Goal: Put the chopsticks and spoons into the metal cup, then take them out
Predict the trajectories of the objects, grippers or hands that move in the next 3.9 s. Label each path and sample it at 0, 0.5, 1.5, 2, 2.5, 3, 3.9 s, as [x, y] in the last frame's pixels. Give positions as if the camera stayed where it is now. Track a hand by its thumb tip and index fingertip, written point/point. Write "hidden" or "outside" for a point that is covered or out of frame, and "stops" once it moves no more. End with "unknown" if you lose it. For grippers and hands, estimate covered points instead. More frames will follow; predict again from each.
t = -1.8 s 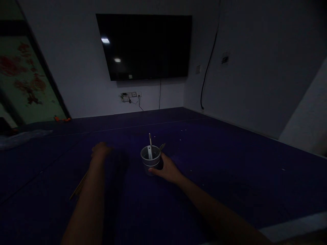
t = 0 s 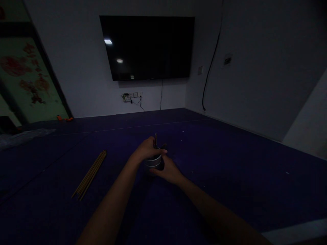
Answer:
left hand: [166, 152]/[157, 145] [162, 148]/[159, 145] [152, 147]/[150, 147] [152, 148]/[152, 147] [154, 148]/[153, 150] [155, 149]/[154, 150] unknown

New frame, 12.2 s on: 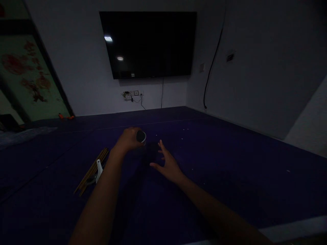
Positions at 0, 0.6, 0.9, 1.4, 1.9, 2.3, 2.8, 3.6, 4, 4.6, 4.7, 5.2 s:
metal cup: [138, 142] [123, 147] [121, 147] stops
white ceramic soup spoon: [99, 171] [99, 171] [99, 171] [99, 171] [99, 171] [99, 171] [99, 171] [99, 171] [99, 171] [100, 179] stops
left hand: [142, 144]/[142, 134] [128, 142]/[123, 137] [125, 142]/[120, 137] [127, 142]/[119, 135] [150, 125]/[148, 128] [156, 161]/[154, 169] [155, 164]/[154, 168] [152, 161]/[149, 168] [102, 152]/[92, 158] [104, 162]/[97, 162] [104, 163]/[97, 162] [104, 162]/[101, 160]
right hand: [151, 165]/[162, 141] [154, 163]/[159, 142] [154, 163]/[158, 142] [155, 162]/[157, 143] [164, 152]/[160, 150] [163, 153]/[162, 157] [160, 158]/[160, 161] stops

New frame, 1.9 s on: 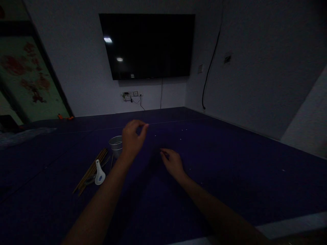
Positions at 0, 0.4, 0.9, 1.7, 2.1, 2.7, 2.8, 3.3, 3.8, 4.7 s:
white ceramic soup spoon: [100, 173] [100, 173] [100, 173] [100, 173] [100, 173] [100, 179] [100, 179] [101, 176] [103, 162] [102, 171]
left hand: [148, 126]/[146, 129] [154, 161]/[152, 169] [152, 164]/[152, 168] [150, 161]/[147, 168] [101, 153]/[91, 158] [103, 163]/[96, 163] [103, 163]/[96, 162] [103, 163]/[100, 161] [108, 159]/[104, 156] [101, 164]/[99, 165]
right hand: [162, 153]/[158, 150] [161, 154]/[160, 158] [158, 158]/[158, 161] stops

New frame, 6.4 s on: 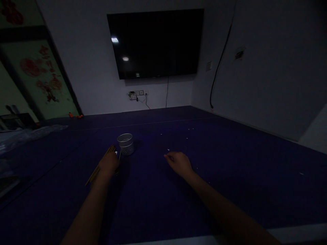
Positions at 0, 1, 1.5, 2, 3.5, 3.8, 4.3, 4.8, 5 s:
bundle of wooden chopsticks: [99, 167] [99, 167] [101, 165] [104, 163] hidden [97, 168] [91, 163] [102, 133] [138, 140]
left hand: [119, 162]/[117, 160] [109, 159]/[104, 162] unknown

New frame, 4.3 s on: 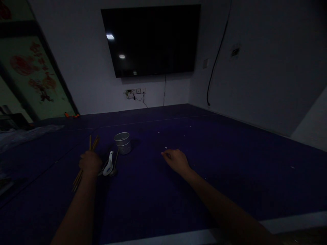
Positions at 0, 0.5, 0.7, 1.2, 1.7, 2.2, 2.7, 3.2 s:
bundle of wooden chopsticks: [86, 163] [89, 130] [127, 137] [144, 142] [146, 143] [147, 145] [147, 145] [150, 145]
left hand: [96, 158]/[90, 154] [107, 137]/[97, 131] [136, 140]/[133, 137] [151, 147]/[150, 145] [153, 149]/[151, 148] [154, 151]/[154, 152] [155, 152]/[156, 157] [158, 152]/[158, 157]
right hand: [162, 153]/[163, 157] [162, 151]/[163, 154] [162, 148]/[159, 151] [154, 161]/[151, 165] [157, 163]/[155, 168] [155, 163]/[156, 170] [155, 163]/[157, 168] [153, 166]/[159, 167]

